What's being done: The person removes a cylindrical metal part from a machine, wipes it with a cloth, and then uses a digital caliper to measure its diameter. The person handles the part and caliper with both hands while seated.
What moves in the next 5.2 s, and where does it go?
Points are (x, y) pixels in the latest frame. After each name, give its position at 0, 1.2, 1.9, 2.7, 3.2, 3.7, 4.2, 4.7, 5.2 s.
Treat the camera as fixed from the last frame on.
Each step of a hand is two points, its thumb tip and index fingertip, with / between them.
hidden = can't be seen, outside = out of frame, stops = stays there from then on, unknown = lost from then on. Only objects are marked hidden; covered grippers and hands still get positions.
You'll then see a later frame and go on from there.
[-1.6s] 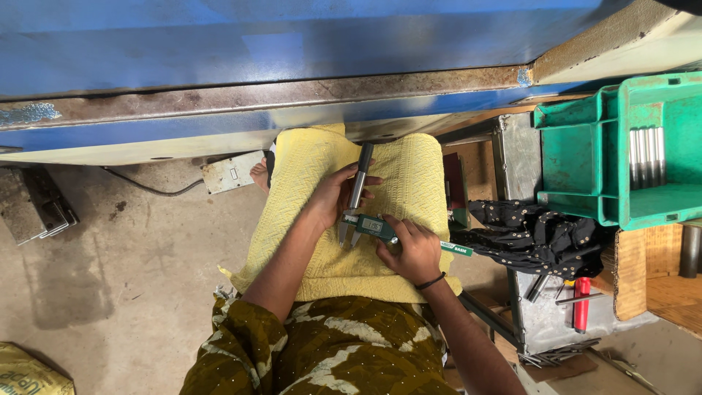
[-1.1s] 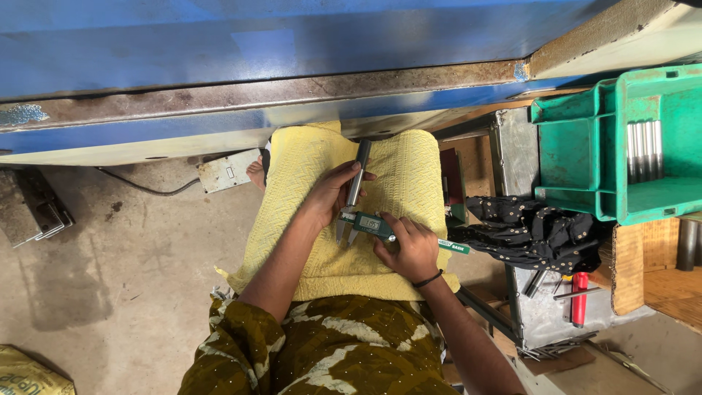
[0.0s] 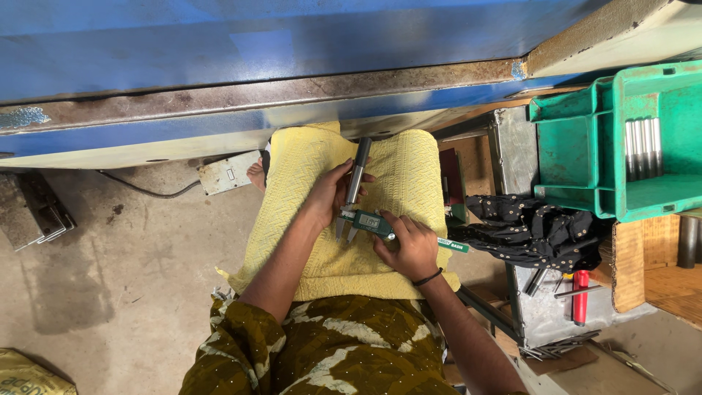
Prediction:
left hand: (350, 162)/(369, 162) (352, 164)/(361, 161) (351, 164)/(362, 161) (353, 161)/(364, 159) (349, 159)/(363, 155) stops
right hand: (376, 237)/(384, 211) (376, 236)/(385, 210) (375, 236)/(385, 211) (375, 235)/(384, 210) (379, 239)/(384, 207) (367, 237)/(391, 223) (367, 240)/(391, 223) (369, 241)/(392, 226) (371, 234)/(392, 219)

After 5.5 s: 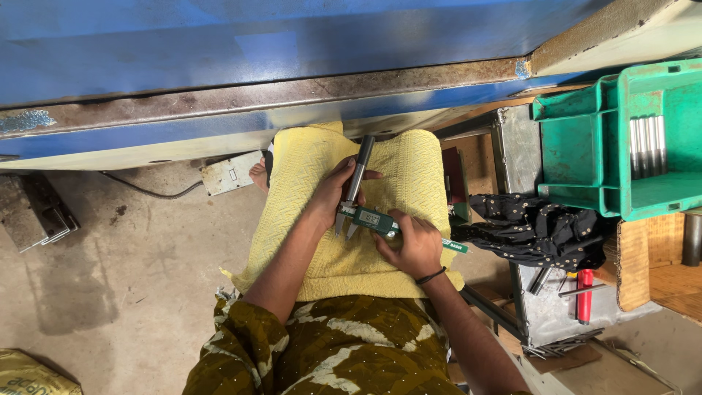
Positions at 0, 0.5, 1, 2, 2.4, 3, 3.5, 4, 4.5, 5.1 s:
left hand: (350, 160)/(365, 157) (349, 158)/(365, 156) (348, 162)/(363, 154) (357, 165)/(366, 157) (352, 163)/(365, 164) (357, 164)/(371, 164) stops

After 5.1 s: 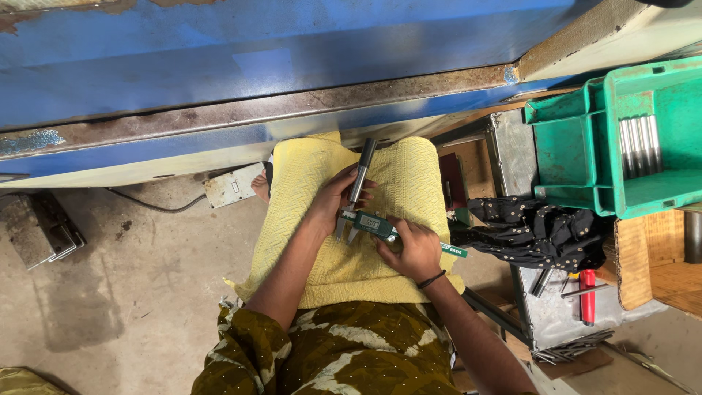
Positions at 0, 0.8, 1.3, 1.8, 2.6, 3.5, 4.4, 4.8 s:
cylindrical metal tube: (362, 170) (361, 170) (361, 171) (360, 172) (355, 182) (352, 201) (359, 197) (362, 196)
green digital caliper: (376, 226) (375, 226) (375, 226) (374, 227) (410, 204) (404, 199) stops
left hand: (354, 170)/(365, 168) (352, 172)/(363, 168) (351, 173)/(363, 167) (356, 173)/(362, 165) (349, 176)/(362, 184) (352, 180)/(367, 191) stops
right hand: (378, 240)/(390, 220) (376, 240)/(390, 220) (375, 239)/(389, 220) (374, 240)/(389, 221) (400, 216)/(421, 204) (394, 210)/(414, 198) stops

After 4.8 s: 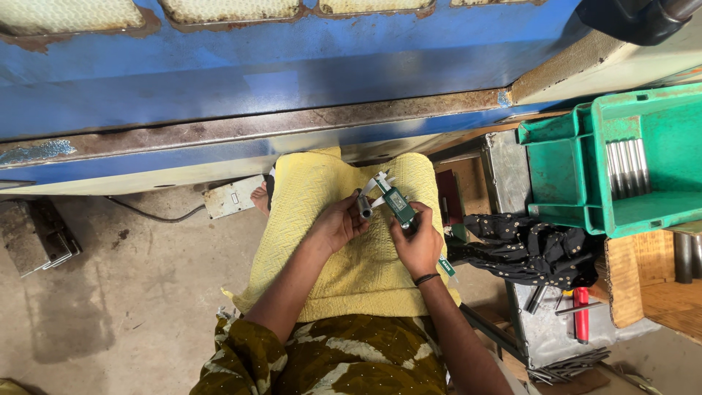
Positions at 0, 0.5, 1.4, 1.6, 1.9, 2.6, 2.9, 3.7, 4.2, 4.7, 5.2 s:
right hand: (392, 221)/(414, 205) (391, 223)/(407, 201) (387, 223)/(404, 202) (386, 223)/(405, 202) (386, 223)/(404, 203) (386, 225)/(403, 202) (385, 225)/(402, 204) (387, 228)/(402, 204) (384, 228)/(402, 204) (381, 225)/(398, 201) (388, 236)/(407, 210)

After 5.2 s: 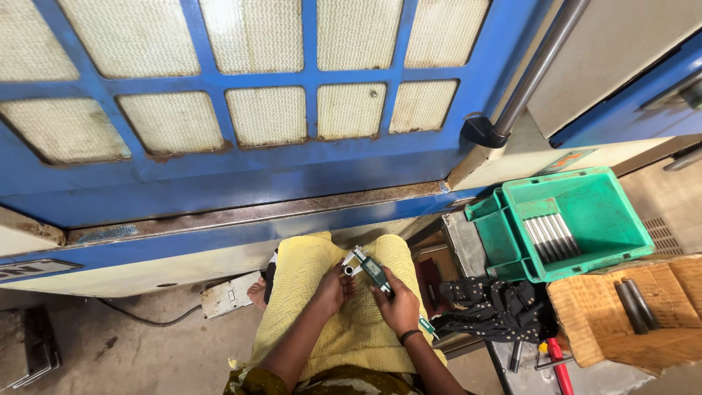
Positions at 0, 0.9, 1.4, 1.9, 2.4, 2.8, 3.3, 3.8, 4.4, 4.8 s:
green digital caliper: (376, 274) (360, 277) (374, 268) stops
right hand: (371, 288)/(384, 266) (352, 289)/(371, 268) (371, 283)/(383, 262) stops

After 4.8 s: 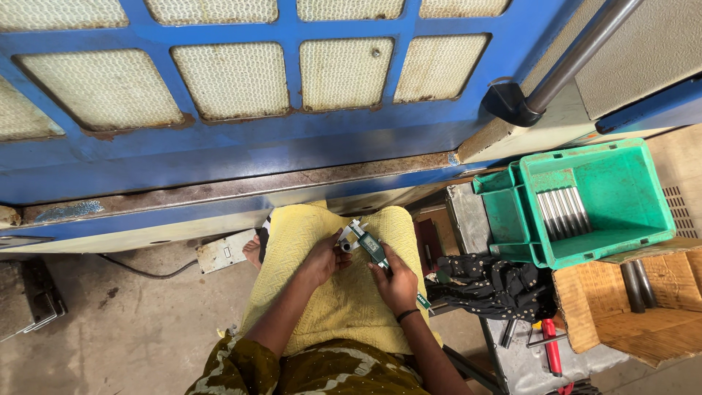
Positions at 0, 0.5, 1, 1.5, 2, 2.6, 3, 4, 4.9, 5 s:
green digital caliper: (374, 249) (374, 250) (373, 249) (371, 251) (371, 250) (370, 248) (369, 250) (370, 248) (352, 254) (355, 255)
left hand: (337, 231)/(346, 239) (338, 232)/(345, 242) (336, 231)/(344, 239) (335, 233)/(344, 235) (334, 233)/(344, 235) (334, 228)/(342, 237) (333, 231)/(342, 239) (333, 225)/(340, 235) (319, 227)/(328, 239) (322, 226)/(331, 238)
right hand: (368, 264)/(383, 243) (369, 262)/(384, 244) (367, 265)/(383, 245) (366, 265)/(382, 244) (364, 264)/(383, 244) (365, 263)/(381, 245) (364, 266)/(379, 245) (366, 263)/(382, 243) (346, 260)/(365, 232) (338, 255)/(357, 229)

